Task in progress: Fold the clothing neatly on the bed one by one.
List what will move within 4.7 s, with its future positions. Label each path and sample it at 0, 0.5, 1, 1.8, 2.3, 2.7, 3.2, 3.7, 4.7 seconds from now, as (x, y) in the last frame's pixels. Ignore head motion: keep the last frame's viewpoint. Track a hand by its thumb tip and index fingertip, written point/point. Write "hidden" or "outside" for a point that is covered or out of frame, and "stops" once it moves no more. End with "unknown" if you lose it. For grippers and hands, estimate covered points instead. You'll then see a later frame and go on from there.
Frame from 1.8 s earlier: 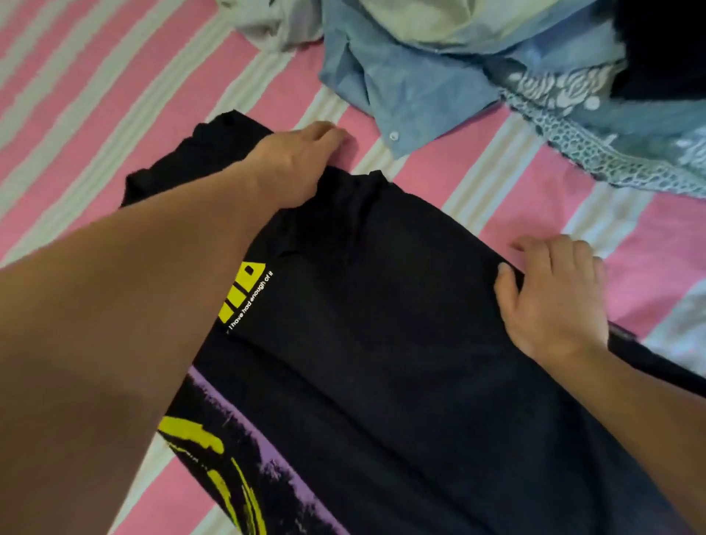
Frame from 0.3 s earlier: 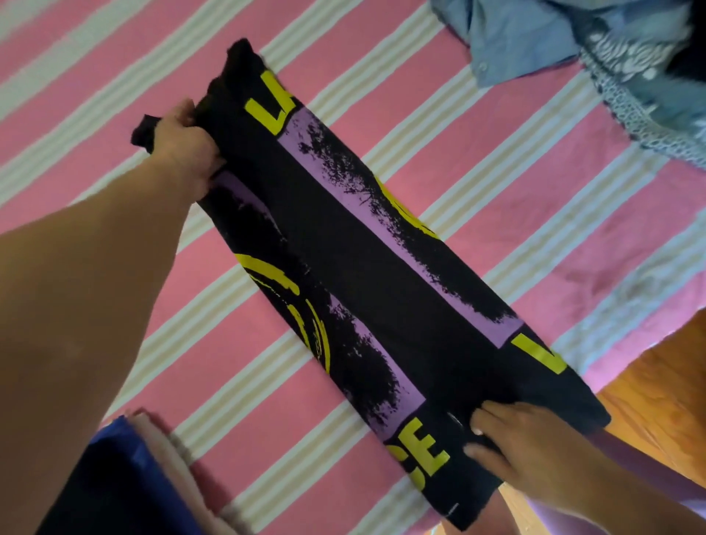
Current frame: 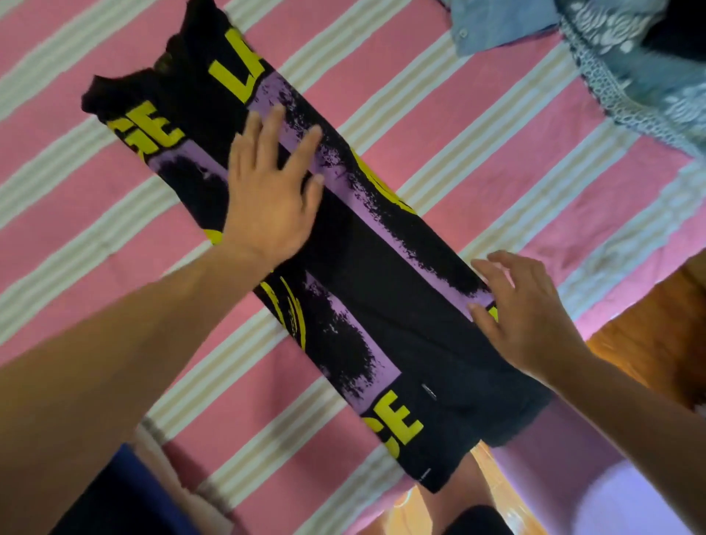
black T-shirt with yellow and purple print: (325, 248) (326, 238) (342, 271) (362, 282) (388, 339) (339, 258) (344, 258) (348, 269) (336, 252)
left hand: (316, 176)/(312, 133) (442, 429)/(426, 412) (456, 430)/(451, 436) (451, 494)/(461, 521) (348, 514)/(343, 486) (381, 423)/(360, 419) (411, 461)/(424, 490) (391, 434)/(401, 444) (185, 207)/(166, 216)
right hand: (479, 303)/(482, 268) (506, 331)/(513, 317) (519, 363)/(527, 353) (565, 387)/(555, 387) (600, 309)/(584, 329) (490, 323)/(478, 307) (530, 353)/(534, 339) (504, 337)/(506, 330) (296, 108)/(300, 82)

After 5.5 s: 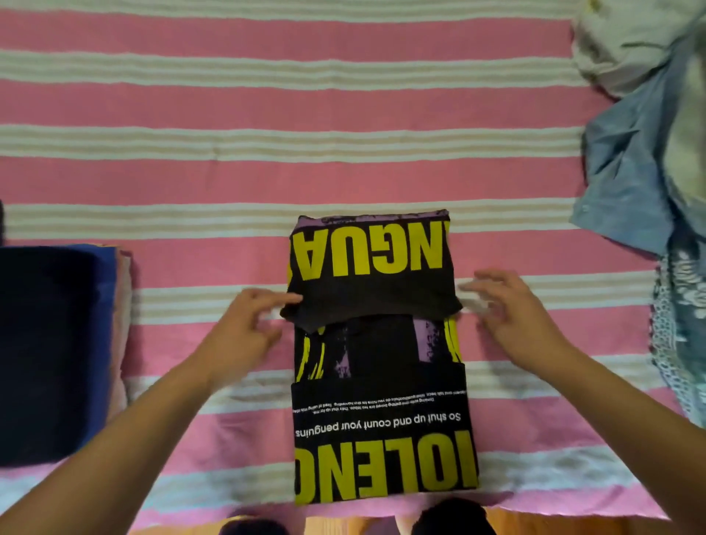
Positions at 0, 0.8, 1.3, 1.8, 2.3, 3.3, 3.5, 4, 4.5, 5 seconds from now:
black T-shirt with yellow and purple print: (378, 353) (380, 352) (378, 349) (376, 355) (377, 354) (379, 384) (378, 388) (378, 384) (377, 376) (376, 371)
left hand: (280, 325)/(304, 294) (305, 229)/(300, 241) (299, 250)/(289, 217) (302, 301)/(289, 294) (359, 280)/(362, 242) (309, 477)/(299, 484) (339, 452)/(329, 412) (351, 405)/(348, 387) (332, 408)/(322, 382) (314, 501)/(340, 436)
right hand: (484, 315)/(457, 288) (433, 216)/(434, 198) (430, 232)/(432, 202) (433, 275)/(437, 271) (383, 268)/(387, 225) (460, 472)/(469, 460) (413, 443)/(413, 405) (400, 403)/(397, 375) (410, 389)/(407, 367) (431, 510)/(416, 427)

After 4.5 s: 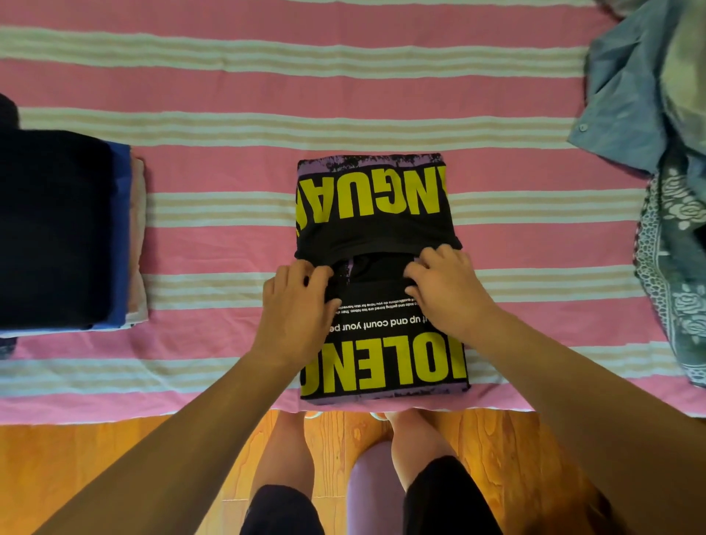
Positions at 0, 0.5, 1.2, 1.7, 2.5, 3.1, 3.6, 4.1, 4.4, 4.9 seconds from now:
black T-shirt with yellow and purple print: (378, 276) (376, 277) (372, 205) (376, 202) (158, 275) outside outside outside outside outside
left hand: (336, 301)/(327, 280) (318, 388)/(342, 332) (300, 223)/(303, 232) (376, 201)/(376, 168) (130, 310)/(170, 295) outside (5, 210)/outside (683, 262)/(651, 247) outside unknown
right hand: (409, 288)/(406, 270) (424, 392)/(413, 326) (440, 205)/(445, 206) (396, 186)/(409, 155) (259, 212)/(263, 206) (49, 171)/(101, 124) (249, 225)/(267, 184) outside outside unknown

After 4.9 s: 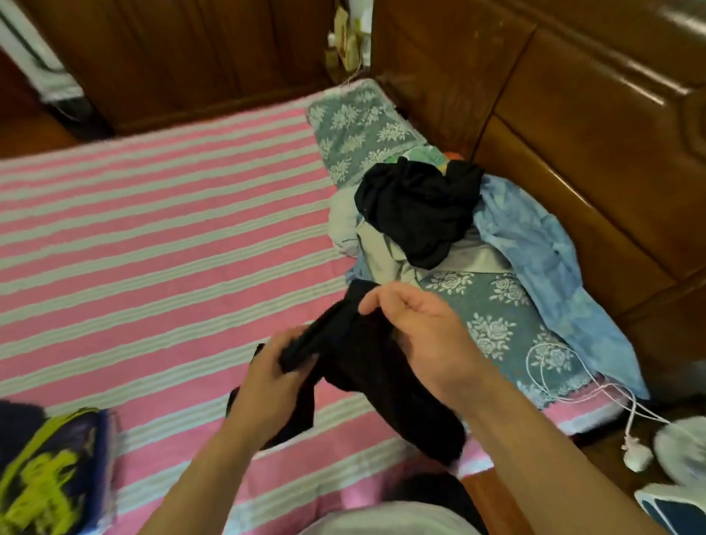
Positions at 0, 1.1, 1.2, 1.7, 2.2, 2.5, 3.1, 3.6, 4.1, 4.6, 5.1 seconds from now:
black CHILAXY T-shirt: (370, 364) (13, 332) (17, 350) (2, 352) (85, 335) (106, 332) (131, 312) (186, 325) (255, 452) (153, 283) (201, 286)

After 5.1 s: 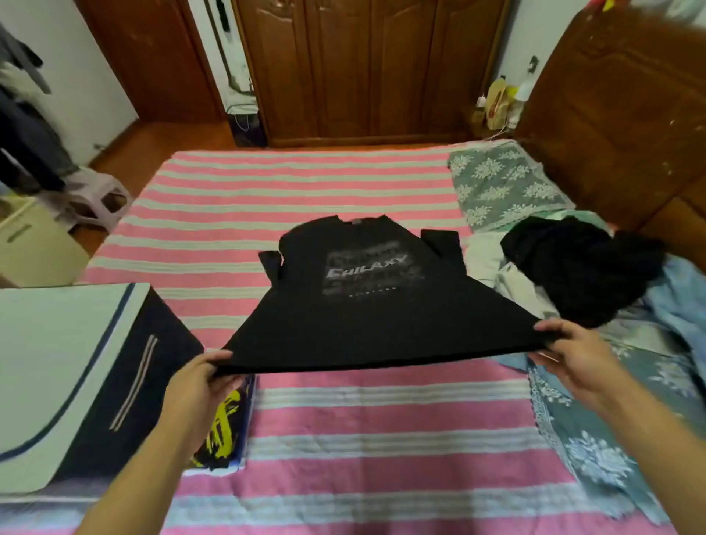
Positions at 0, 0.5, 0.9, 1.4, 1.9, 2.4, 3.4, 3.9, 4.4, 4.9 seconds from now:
black CHILAXY T-shirt: (372, 287) (370, 368) (374, 411) (368, 404) (377, 385) (388, 377) (370, 395) (375, 404) (373, 403) (362, 390)
left hand: (212, 373)/(229, 357) (270, 508)/(282, 491) outside (394, 358)/(393, 347) (424, 343)/(418, 324) (427, 329)/(417, 320) (420, 362)/(403, 353) (335, 360)/(324, 346) (268, 336)/(261, 346) (318, 363)/(307, 341)
right hand: (547, 352)/(537, 332) (486, 483)/(479, 474) outside (472, 329)/(472, 327) (497, 322)/(506, 324) (475, 314)/(476, 316) (466, 370)/(465, 364) (412, 342)/(415, 325) (351, 360)/(352, 341) (337, 322)/(332, 332)

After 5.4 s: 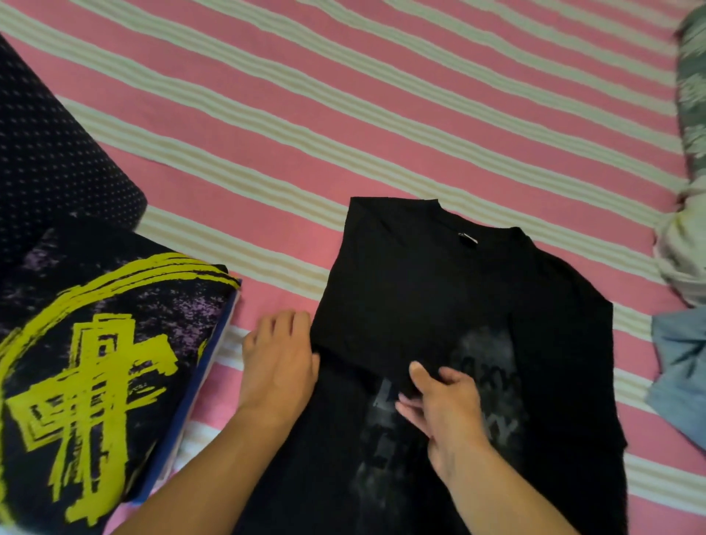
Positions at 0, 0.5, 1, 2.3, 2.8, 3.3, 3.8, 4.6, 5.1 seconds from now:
black CHILAXY T-shirt: (447, 419) (432, 417) (426, 427) (490, 455) (507, 460) (507, 488) (441, 438) (436, 416) (448, 421)
left hand: (308, 366)/(302, 338) (297, 352)/(295, 356) (244, 504)/(227, 508) outside (560, 393)/(587, 384) (587, 340)/(604, 353) (436, 294)/(460, 282) (370, 486)/(347, 444) outside
right hand: (416, 359)/(435, 364) (344, 209)/(351, 195) (313, 253)/(351, 233) (504, 317)/(507, 289) (656, 514)/(636, 516) outside outside outside outside

